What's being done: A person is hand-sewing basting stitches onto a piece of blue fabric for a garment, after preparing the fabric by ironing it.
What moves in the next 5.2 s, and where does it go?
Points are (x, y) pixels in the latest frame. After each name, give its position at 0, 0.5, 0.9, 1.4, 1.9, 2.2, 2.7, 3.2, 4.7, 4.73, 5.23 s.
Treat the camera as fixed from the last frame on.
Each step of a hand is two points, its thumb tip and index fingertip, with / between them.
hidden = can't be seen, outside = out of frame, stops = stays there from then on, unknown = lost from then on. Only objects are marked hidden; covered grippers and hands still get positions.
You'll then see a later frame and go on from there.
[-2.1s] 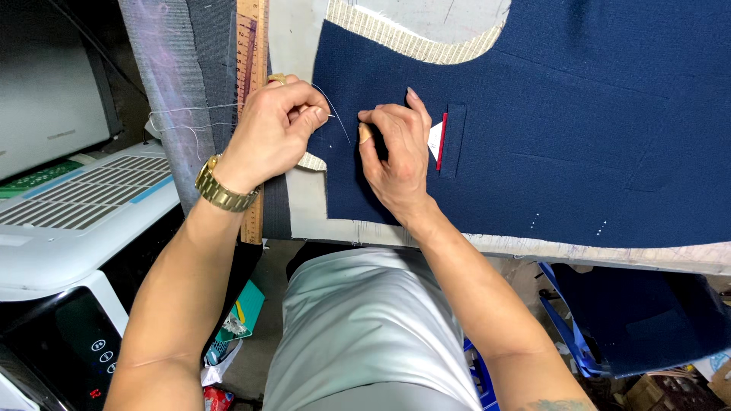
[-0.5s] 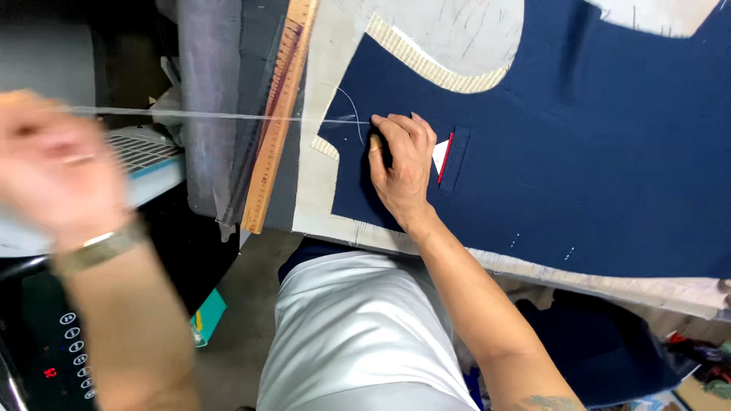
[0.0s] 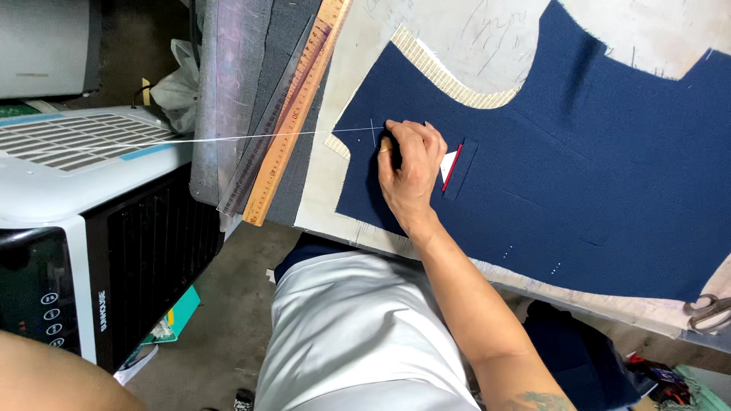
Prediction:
sewing needle with white thread: (81, 97) (69, 116) (366, 100) (374, 95) (376, 95) (375, 95) (379, 97) (379, 99) (387, 103) (387, 103) (411, 115)
right hand: (388, 138)/(387, 125) (373, 90)/(371, 79) (377, 75)/(379, 66) (377, 75)/(378, 64) (421, 94)/(415, 95) (396, 120)/(395, 122) (398, 122)/(395, 121) (405, 125)/(402, 123) (412, 121)/(414, 115) (412, 121)/(414, 115) (415, 122)/(417, 121)

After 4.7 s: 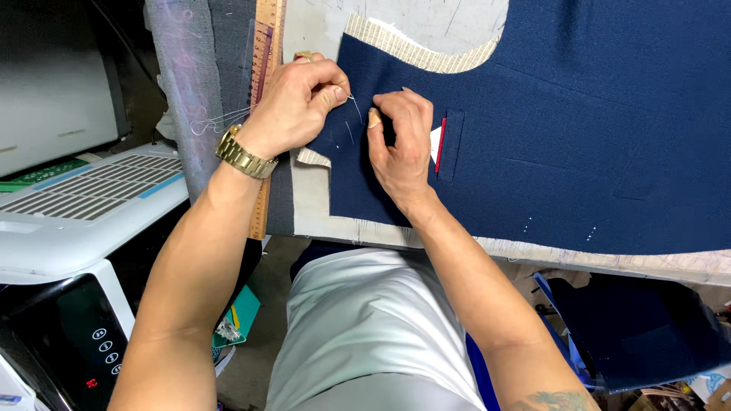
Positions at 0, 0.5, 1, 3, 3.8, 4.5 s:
sewing needle with white thread: (348, 97) (375, 106) (385, 114) hidden (340, 63) (343, 64)
left hand: (341, 92)/(343, 100) (365, 103)/(357, 101) (376, 107)/(379, 110) unknown
right hand: (376, 112)/(376, 105) (379, 112)/(381, 111) (389, 123)/(393, 111) (343, 58)/(342, 51) (339, 37)/(340, 30) (378, 82)/(374, 73)

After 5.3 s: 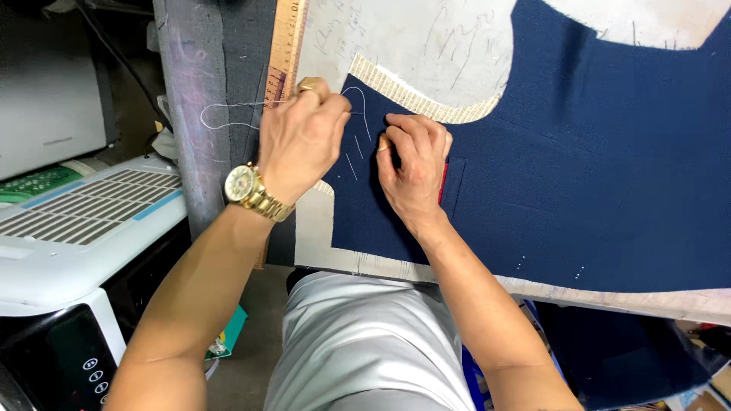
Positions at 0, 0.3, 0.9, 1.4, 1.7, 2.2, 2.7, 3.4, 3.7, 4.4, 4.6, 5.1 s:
sewing needle with white thread: (355, 113) (358, 119) (366, 119) (369, 121) (366, 119) (370, 120) (382, 123) (411, 156) (312, 121) (214, 136) (395, 131) (390, 127)
left hand: (345, 112)/(346, 110) (347, 117)/(345, 121) (362, 113)/(358, 118) (366, 115)/(362, 121) (356, 113)/(356, 123) (357, 111)/(356, 123) (370, 116)/(372, 125) (406, 148)/(413, 143) (275, 87)/(271, 95) (161, 129)/(156, 118) (391, 119)/(399, 124) (376, 117)/(382, 122)
right hand: (385, 135)/(383, 134) (387, 135)/(385, 135) (399, 138)/(393, 140) (400, 136)/(394, 138) (397, 135)/(393, 137) (398, 136)/(397, 129) (396, 135)/(400, 128) (418, 162)/(419, 154) (363, 159)/(373, 142) (377, 164)/(382, 155) (419, 170)/(419, 166) (429, 153)/(431, 152)

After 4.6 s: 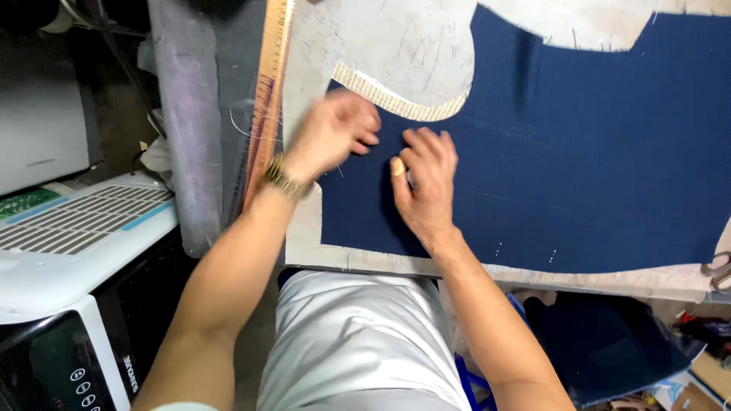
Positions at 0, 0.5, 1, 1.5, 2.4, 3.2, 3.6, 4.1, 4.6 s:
sewing needle with white thread: (375, 126) (370, 126) (371, 122) (378, 127) (380, 130) (399, 137) (409, 146) (211, 117) (64, 160)
left hand: (371, 115)/(378, 120) (357, 117)/(363, 121) (356, 117)/(363, 118) (370, 125)/(372, 126) (375, 125)/(376, 134) (392, 131)/(392, 140) (400, 146)/(404, 128) (175, 100)/(164, 101) (40, 126)/(31, 117)
right hand: (398, 161)/(398, 158) (406, 146)/(408, 146) (406, 147)/(407, 148) (404, 145)/(406, 145) (406, 144)/(421, 126) (407, 143)/(421, 125) (417, 150)/(421, 145) (395, 149)/(400, 132) (411, 147)/(410, 137)

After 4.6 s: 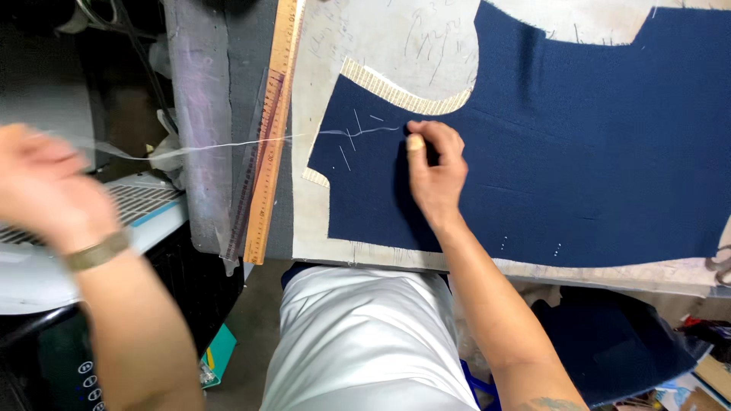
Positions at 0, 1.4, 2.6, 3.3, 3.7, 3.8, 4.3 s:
sewing needle with white thread: (80, 146) (406, 127) (421, 133) (422, 132) (429, 130) (436, 129) (430, 136)
left hand: (58, 112)/(50, 102) (397, 125)/(400, 128) (417, 131)/(417, 136) (416, 131)/(418, 132) (423, 139)/(419, 126) (427, 141)/(419, 123) (419, 132)/(428, 128)
right hand: (418, 137)/(417, 126) (435, 141)/(437, 140) (439, 138)/(440, 138) (438, 137)/(440, 133) (437, 137)/(440, 127) (435, 136)/(437, 126) (464, 154)/(461, 146)

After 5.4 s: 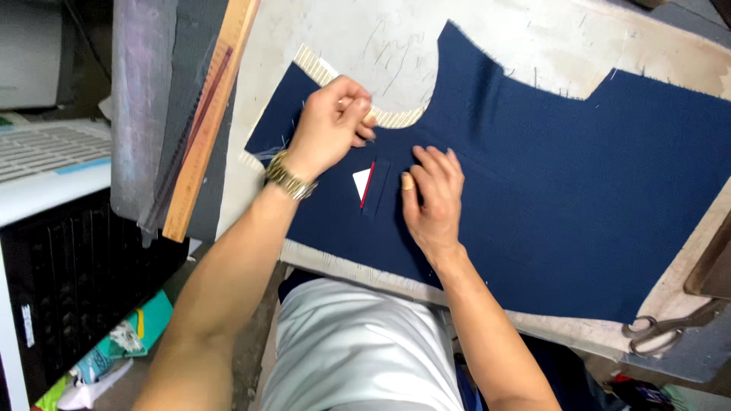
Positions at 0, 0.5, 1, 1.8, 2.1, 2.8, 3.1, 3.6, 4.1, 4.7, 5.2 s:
sewing needle with white thread: (370, 112) (379, 146) (380, 144) (382, 150) (386, 148) (388, 147) (393, 141) (404, 139) (433, 157) (394, 152) (33, 155)
left hand: (363, 110)/(370, 106) (369, 147)/(373, 147) (369, 145)/(373, 147) (371, 154)/(374, 162) (378, 149)/(384, 154) (376, 145)/(379, 149) (383, 146)/(381, 148) (384, 150)/(383, 154) (280, 116)/(262, 74) (380, 130)/(383, 120) outside/(20, 159)
right hand: (404, 173)/(408, 169) (406, 152)/(409, 149) (407, 151)/(409, 149) (413, 154)/(411, 154) (411, 154)/(410, 155) (414, 153)/(415, 149) (420, 150)/(420, 140) (412, 149)/(409, 134) (450, 160)/(442, 153) (403, 168)/(408, 163) (388, 172)/(400, 158)

